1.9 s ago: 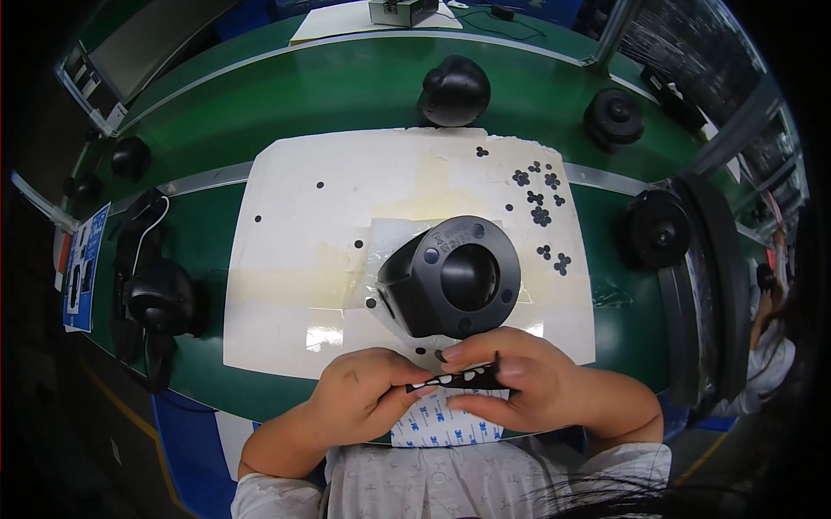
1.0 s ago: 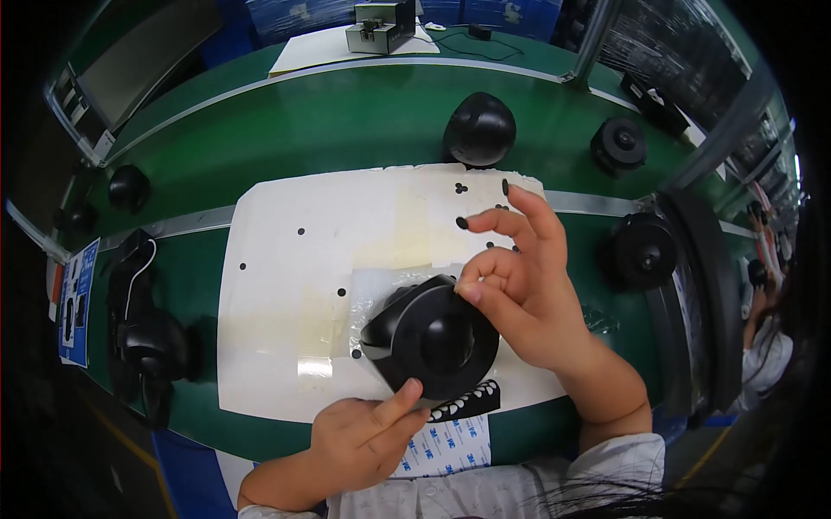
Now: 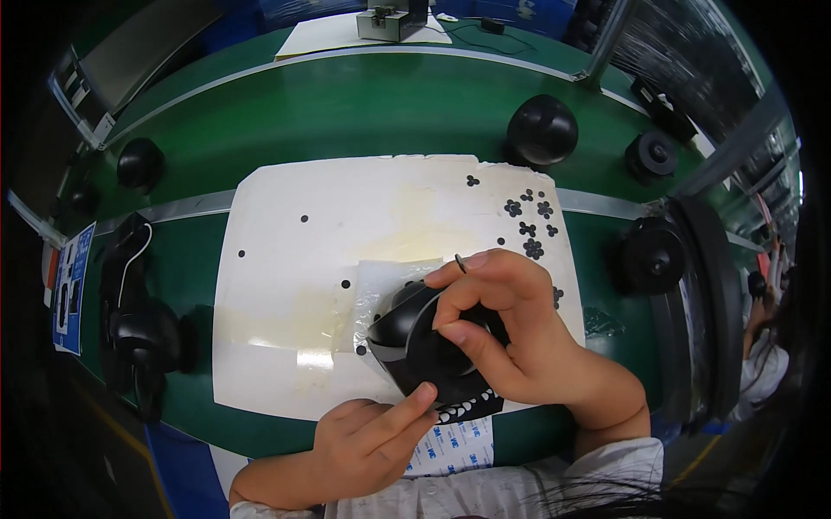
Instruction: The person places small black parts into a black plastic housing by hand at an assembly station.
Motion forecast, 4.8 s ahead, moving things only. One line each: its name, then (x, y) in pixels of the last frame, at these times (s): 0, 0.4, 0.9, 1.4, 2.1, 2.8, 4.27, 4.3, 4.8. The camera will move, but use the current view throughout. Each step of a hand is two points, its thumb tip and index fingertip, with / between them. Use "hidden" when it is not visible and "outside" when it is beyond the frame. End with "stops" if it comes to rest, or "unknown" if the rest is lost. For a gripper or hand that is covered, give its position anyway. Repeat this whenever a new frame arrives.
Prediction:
black round plastic housing: (541, 131) (541, 131) (541, 131) (541, 131) (616, 151) (626, 225) stops
black strip of adhesive pads: (467, 409) (457, 410) (465, 403) (464, 401) (469, 403) (470, 404) (454, 431) (451, 431) (445, 426)
left hand: (406, 428)/(425, 412) (411, 427)/(426, 413) (408, 425)/(429, 414) (410, 420)/(421, 408) (412, 424)/(422, 413) (415, 421)/(422, 412) (423, 437)/(428, 428) stops
right hand: (457, 330)/(457, 260) (447, 343)/(425, 318) (472, 336)/(473, 261) (429, 316)/(419, 234) (556, 170)/(583, 157) (521, 368)/(525, 355) (464, 439)/(465, 419) (464, 438)/(466, 422) (467, 429)/(465, 423)

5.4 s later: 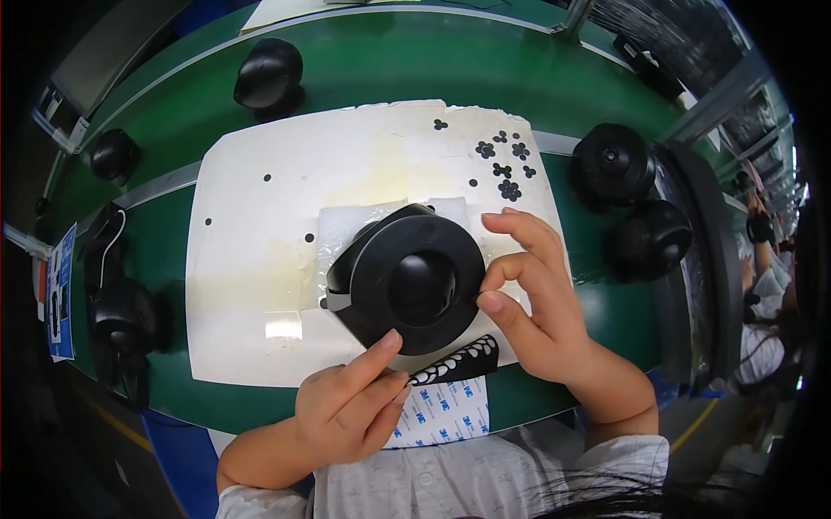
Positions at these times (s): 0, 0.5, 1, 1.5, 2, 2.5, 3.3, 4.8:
black round plastic housing: (408, 280) (410, 277) (440, 186) (522, 41) stops
black round plastic housing: (269, 75) (269, 75) (269, 75) (269, 75) (351, 57) (396, 270) (403, 264) (403, 264)
black strip of adhesive pads: (456, 363) (455, 363) (453, 373) (446, 369) (445, 371) (441, 381) (417, 386) (439, 379)
left hand: (397, 388)/(399, 379) (395, 389)/(397, 378) (398, 400)/(402, 384) (407, 390)/(414, 367) (415, 395)/(412, 369) (402, 403)/(399, 374) (396, 404)/(389, 384) (400, 403)/(391, 397)
right hand: (488, 301)/(494, 292) (482, 308)/(487, 296) (520, 147)/(506, 164) (473, 108)/(483, 111) (375, 71)/(383, 64) (472, 243)/(465, 230) (438, 396)/(435, 387) (423, 455)/(412, 490)

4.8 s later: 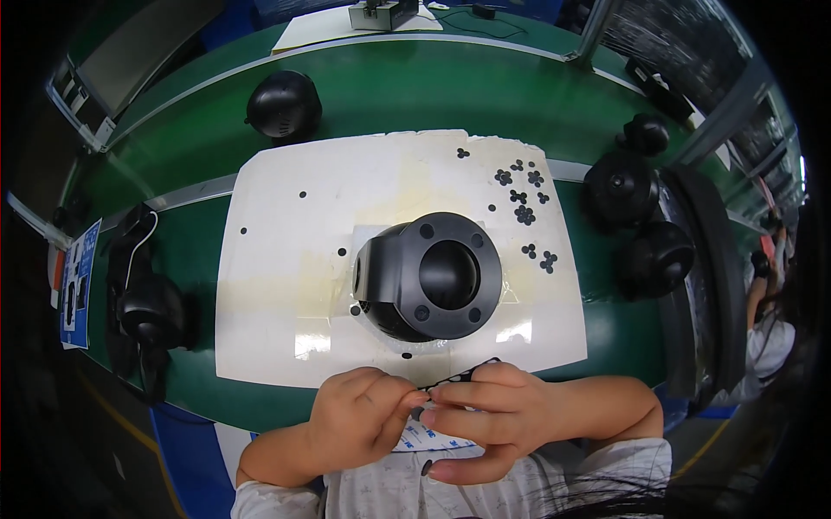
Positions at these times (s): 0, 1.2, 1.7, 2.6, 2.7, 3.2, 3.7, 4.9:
black round plastic housing: (428, 276) (423, 297) (426, 295) (427, 292) (426, 292) (430, 291) (421, 287) (429, 285)
left hand: (420, 401)/(412, 395) (415, 403)/(395, 389) (423, 396)/(401, 389) (427, 396)/(410, 383) (426, 396)/(409, 383) (428, 387)/(409, 380) (432, 381)/(411, 376) (427, 386)/(402, 380)
right hand: (439, 447)/(430, 473) (500, 276)/(516, 221) (458, 260)/(463, 177) (462, 262)/(471, 201) (461, 261)/(473, 196) (480, 310)/(476, 287) (457, 333)/(463, 326) (487, 396)/(485, 381)

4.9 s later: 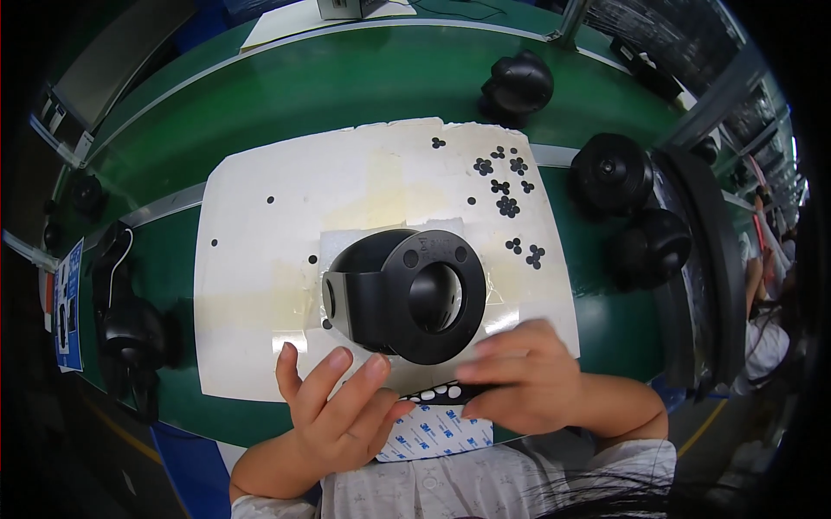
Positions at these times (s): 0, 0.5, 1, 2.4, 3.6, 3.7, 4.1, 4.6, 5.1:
black round plastic housing: (405, 295) (405, 296) (405, 295) (437, 63) (432, 45) stops
black round plastic housing: (518, 86) (518, 86) (518, 86) (518, 86) (511, 113) (341, 121) (159, 230) (157, 275) (157, 275)
black round plastic housing: (87, 193) (87, 193) (87, 193) (87, 193) (87, 193) (87, 193) (87, 193) (87, 193) (143, 153)
black strip of adhesive pads: (444, 393) (449, 382) (450, 381) (441, 387) (434, 369) (439, 370) (436, 378) (434, 388) (407, 389)
left hand: (410, 403)/(382, 397) (404, 394)/(383, 389) (402, 395)/(386, 385) (401, 408)/(396, 392) (398, 390)/(403, 366) (399, 388)/(404, 363) (409, 387)/(417, 372) (397, 392)/(403, 380) (361, 379)/(370, 361)
right hand: (473, 410)/(469, 397) (477, 335)/(471, 330) (477, 339)/(468, 333) (442, 111)/(436, 106) (509, 137)/(509, 117) (391, 190)/(378, 165) (210, 284)/(197, 276) (243, 246)/(237, 253) (191, 169)/(205, 153)

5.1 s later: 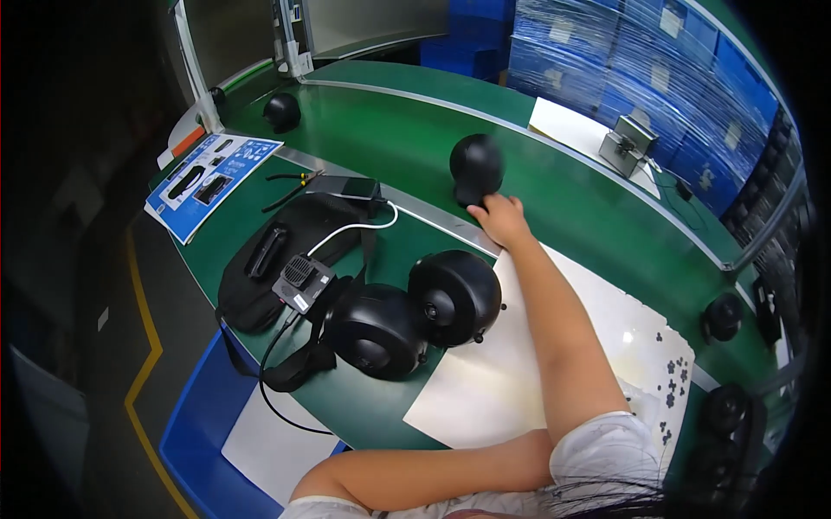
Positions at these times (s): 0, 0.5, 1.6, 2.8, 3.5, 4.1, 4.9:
black round plastic housing: (476, 169) (672, 412) (641, 435) stops
black strip of adhesive pads: (589, 485) (590, 479) (627, 491) (630, 497) (622, 488) (607, 487) (612, 485)
left hand: (559, 470)/(568, 459) (569, 479)/(572, 468) (605, 496)/(609, 489) (589, 502)/(617, 489) (585, 495)/(611, 484) (578, 488)/(594, 483) (584, 486)/(596, 482)
right hand: (472, 208)/(484, 203) (675, 345)/(676, 376) (622, 505)/(629, 497) (622, 503)/(635, 487) outside/(632, 511) (664, 434)/(715, 394) (654, 433)/(688, 400)

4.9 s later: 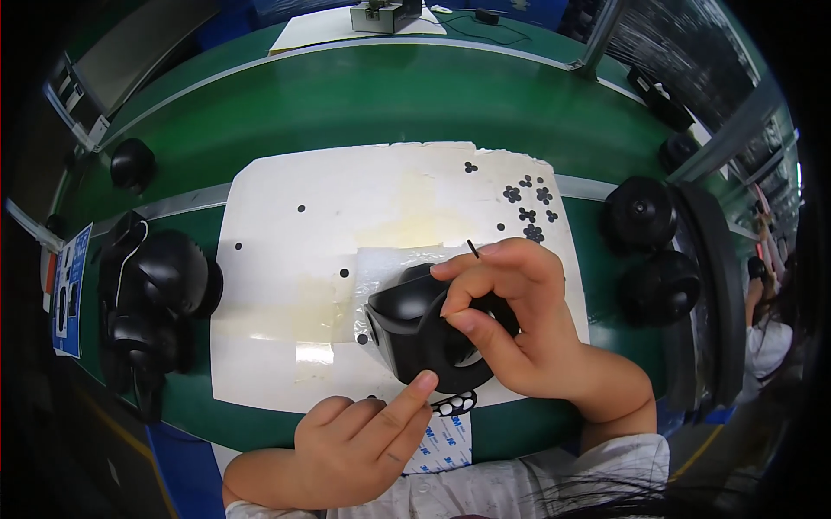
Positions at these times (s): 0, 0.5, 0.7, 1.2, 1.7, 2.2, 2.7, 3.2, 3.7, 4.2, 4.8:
black round plastic housing: (438, 328) (435, 327) (433, 331) (436, 329) (438, 330) (446, 330) (449, 327) (450, 332) (465, 252) (517, 96) (516, 91)
black round plastic housing: (131, 165) (131, 165) (131, 165) (131, 165) (131, 165) (131, 165) (131, 165) (131, 165) (131, 165) (131, 165) (159, 116)
black strip of adhesive pads: (452, 405) (454, 402) (452, 402) (457, 404) (453, 407) (453, 403) (455, 403) (455, 407) (459, 408) (440, 381) (424, 385)
left hand: (403, 417)/(411, 410) (406, 416)/(412, 410) (408, 418)/(411, 409) (407, 414)/(413, 408) (409, 416)/(414, 407) (416, 416)/(417, 410) (412, 415)/(413, 409) (412, 417)/(413, 410) (411, 415)/(412, 406) (401, 413)/(420, 380) (395, 413)/(410, 384)
right hand: (461, 318)/(472, 250) (467, 324)/(480, 277) (486, 338)/(471, 333) (471, 380)/(474, 373) (472, 398)/(472, 377) (476, 405)/(481, 405) (505, 363)/(512, 356) (500, 361)/(508, 354) (538, 197)/(526, 214) (481, 140)/(481, 140) (287, 127)/(292, 113)

